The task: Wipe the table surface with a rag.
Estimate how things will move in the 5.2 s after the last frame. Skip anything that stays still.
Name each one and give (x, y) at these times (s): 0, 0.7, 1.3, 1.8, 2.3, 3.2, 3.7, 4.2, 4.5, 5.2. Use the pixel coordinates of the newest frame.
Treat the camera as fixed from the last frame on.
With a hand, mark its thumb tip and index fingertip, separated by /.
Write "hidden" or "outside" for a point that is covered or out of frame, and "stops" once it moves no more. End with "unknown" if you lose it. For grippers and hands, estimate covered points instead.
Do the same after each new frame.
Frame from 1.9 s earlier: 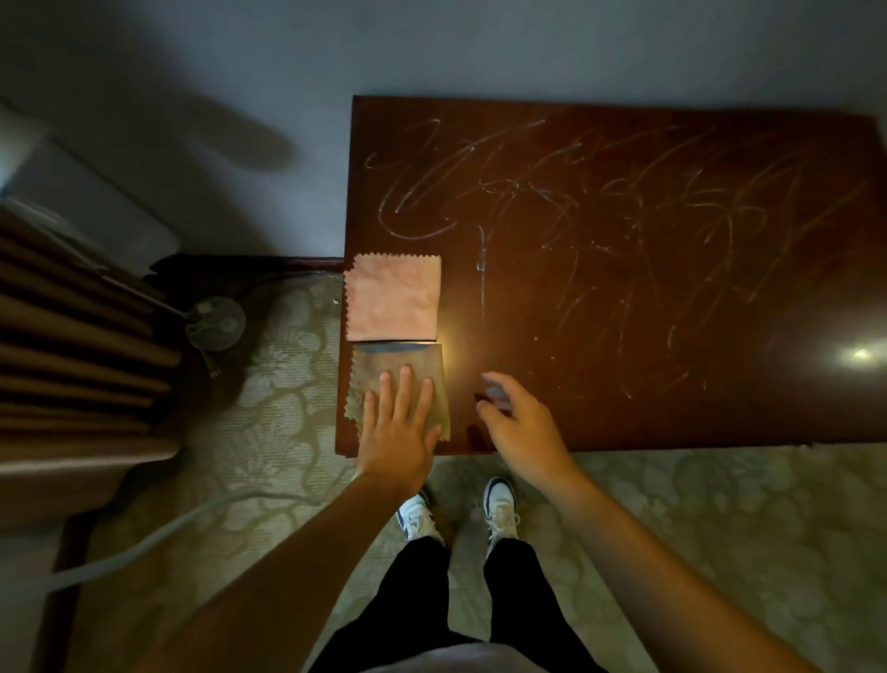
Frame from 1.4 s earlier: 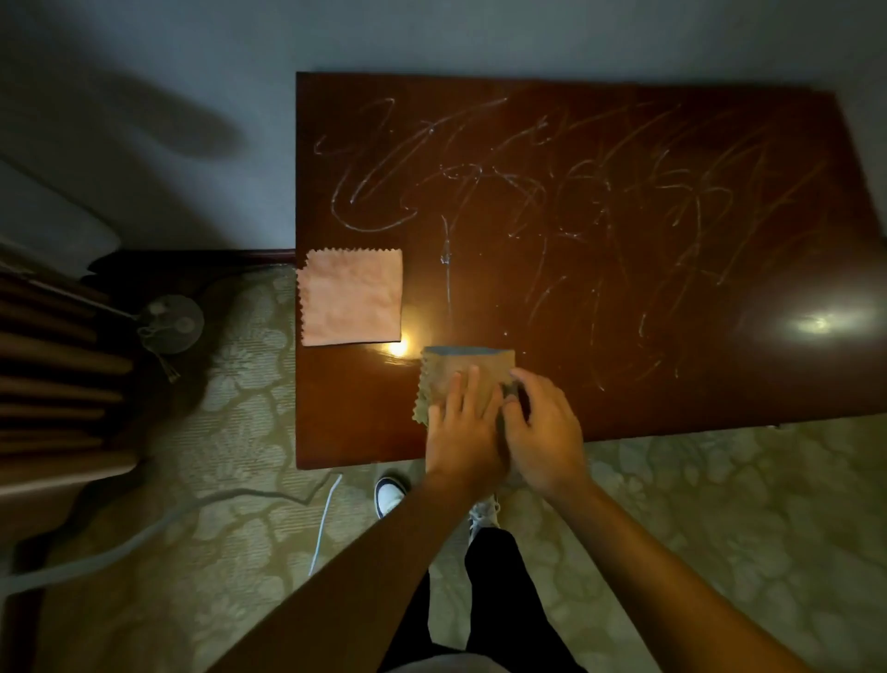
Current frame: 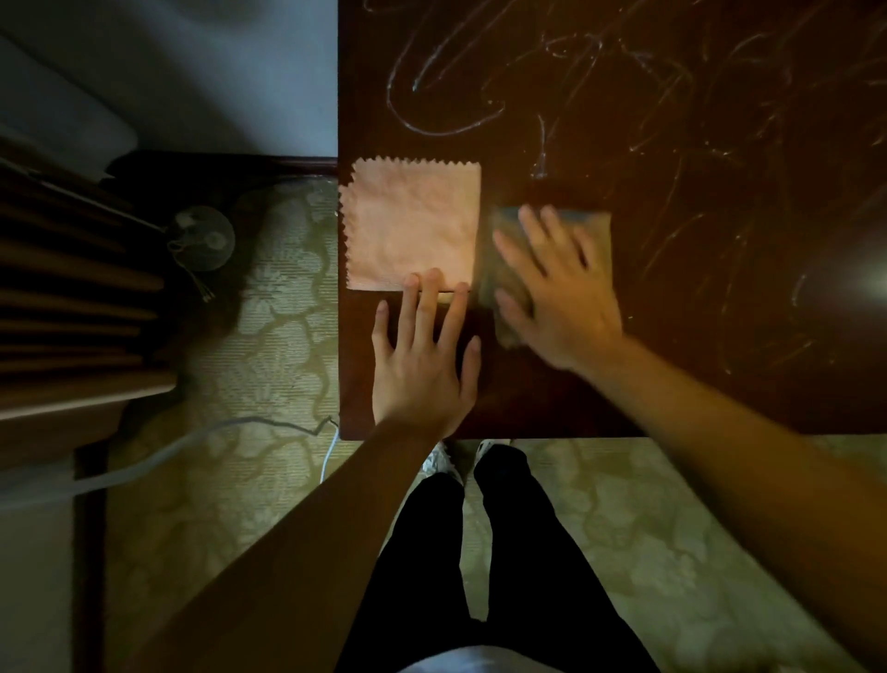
gray-green rag with zigzag edges: (549, 278) (559, 223) (553, 200) (519, 193) (475, 121) (405, 81) (404, 89) (431, 142) outside outside
left hand: (470, 338)/(454, 284) (465, 335)/(450, 290) (440, 141)/(405, 93) (419, 210)/(369, 174) (423, 209)/(374, 172) (413, 191)/(358, 171) (413, 193)/(359, 171) (381, 185)/(357, 162) (376, 78)/(329, 55) (375, 86)/(329, 67)
right hand: (496, 290)/(501, 229) (502, 233)/(511, 170) (498, 213)/(495, 158) (472, 217)/(467, 159) (426, 147)/(422, 80) (354, 105)/(336, 41) (357, 116)/(331, 58) (386, 171)/(367, 116) outside outside

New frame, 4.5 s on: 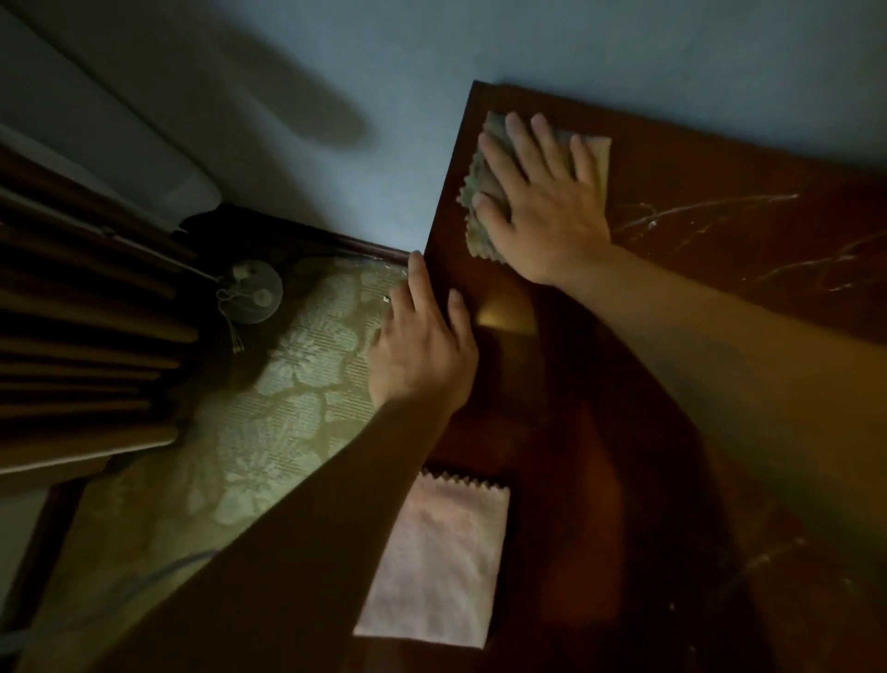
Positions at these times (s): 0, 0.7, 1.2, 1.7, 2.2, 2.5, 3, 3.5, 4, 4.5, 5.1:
gray-green rag with zigzag edges: (535, 190) (499, 151) (535, 168) (581, 170) (611, 175) (567, 336) (637, 180) (635, 227) (591, 342) (649, 267) (681, 253)
right hand: (477, 194)/(491, 131) (437, 157)/(457, 99) (475, 164)/(497, 108) (522, 162)/(548, 109) (553, 171)/(578, 118) (502, 333)/(529, 273) (575, 170)/(604, 119) (571, 219)/(603, 166) (527, 345)/(551, 284) (589, 257)/(623, 205) (624, 240)/(656, 188)

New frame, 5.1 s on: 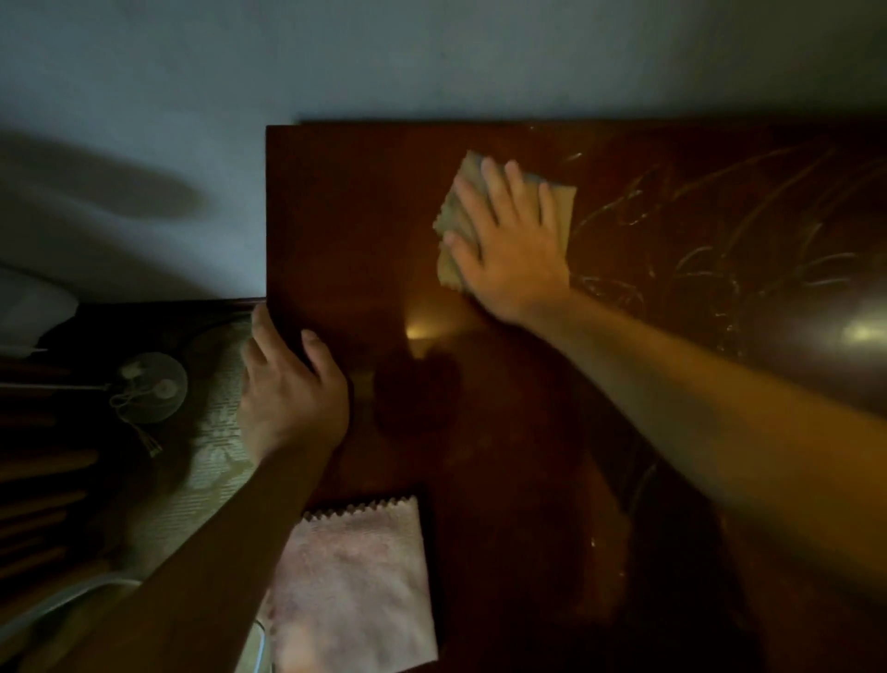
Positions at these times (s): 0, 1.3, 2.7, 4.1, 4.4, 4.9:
gray-green rag with zigzag edges: (504, 229) (550, 271) (595, 239) (578, 268) (585, 412) (564, 347)
left hand: (308, 328)/(257, 301) (449, 291)/(414, 257) (448, 289)/(413, 254) stops
right hand: (451, 233)/(466, 179) (496, 275)/(517, 212) (541, 244)/(555, 185) (528, 270)/(545, 212) (528, 416)/(537, 351) (509, 354)/(526, 296)

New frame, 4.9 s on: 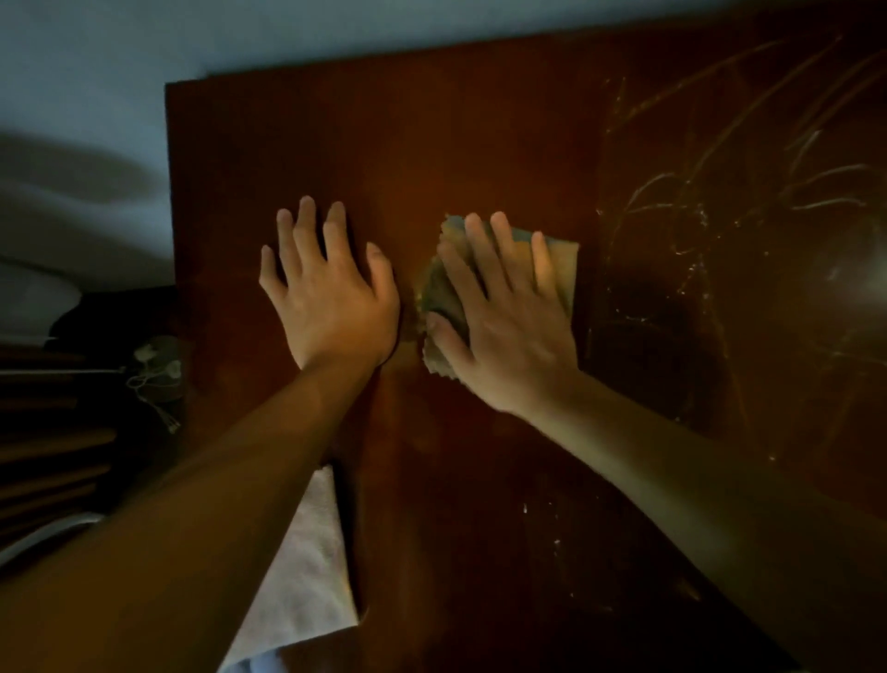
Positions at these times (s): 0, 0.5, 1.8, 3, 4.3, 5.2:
gray-green rag with zigzag edges: (499, 303) (507, 341) (560, 359) (716, 568) (803, 564) (549, 551)
left hand: (369, 245)/(331, 207) (365, 244)/(327, 208) (432, 304)/(423, 260) (494, 343)/(479, 292) stops
right hand: (435, 313)/(458, 249) (445, 354)/(457, 285) (504, 352)/(532, 289) (665, 523)/(727, 482) (742, 522)/(807, 481) (484, 522)/(535, 459)

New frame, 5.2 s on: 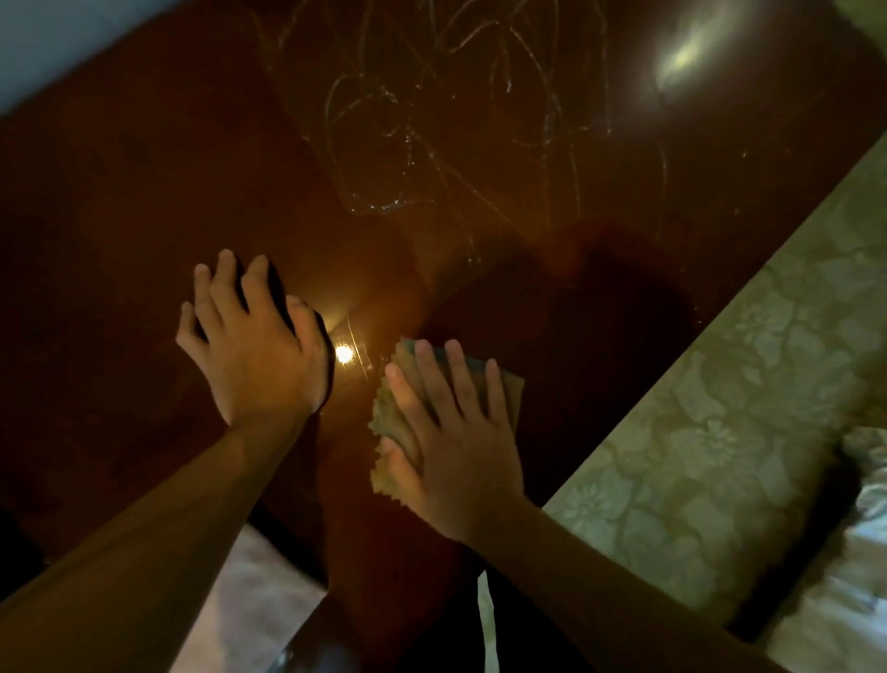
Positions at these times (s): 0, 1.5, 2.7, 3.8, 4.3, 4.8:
gray-green rag with zigzag edges: (448, 425) (517, 224) (453, 225) (378, 245) (392, 230) (419, 170)
right hand: (385, 441)/(392, 364) (467, 232)/(480, 169) (404, 235)/(404, 173) (324, 264)/(332, 202) (340, 248)/(352, 182) (372, 181)/(376, 118)

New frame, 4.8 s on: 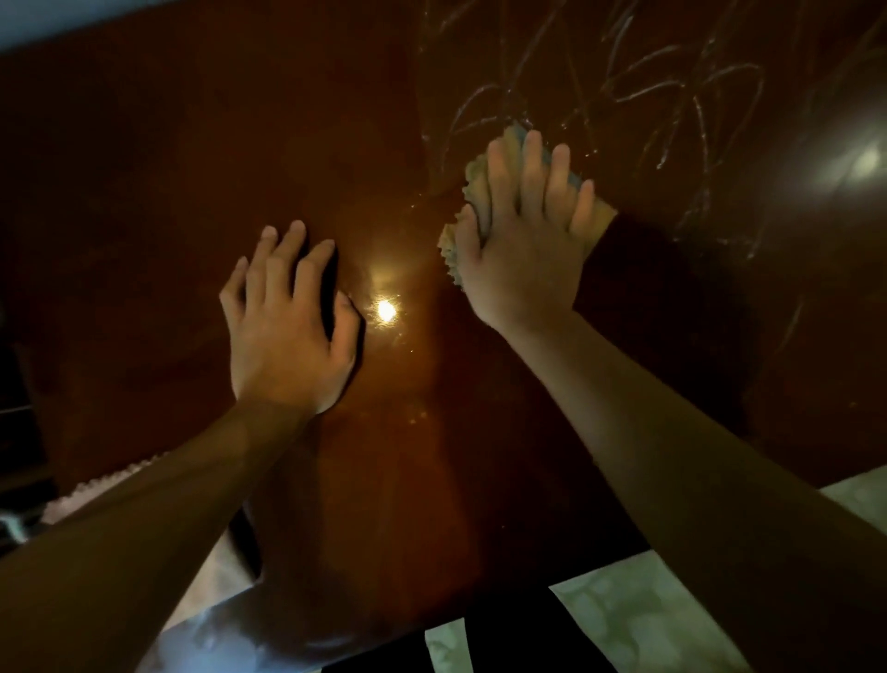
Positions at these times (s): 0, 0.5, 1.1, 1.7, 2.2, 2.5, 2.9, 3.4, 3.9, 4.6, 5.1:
gray-green rag with zigzag edges: (524, 215) (552, 219) (498, 210) (439, 197) (429, 177) (502, 158) (406, 195) (517, 161) (517, 166) (625, 380) (717, 439)
left hand: (337, 290)/(316, 244) (336, 289)/(318, 243) (333, 289)/(316, 242) (332, 289)/(316, 243) (333, 289)/(317, 243) (332, 290)/(315, 243) (333, 292)/(316, 242) (332, 290)/(315, 243) (333, 291)/(317, 242) (359, 305)/(353, 252) (548, 304)/(547, 249)
right hand: (471, 208)/(504, 143) (494, 223)/(522, 158) (439, 208)/(468, 144) (379, 207)/(392, 137) (369, 179)/(395, 112) (442, 157)/(466, 90) (349, 192)/(373, 128) (461, 155)/(498, 91) (459, 168)/(483, 102) (567, 366)/(603, 305) (652, 414)/(700, 358)

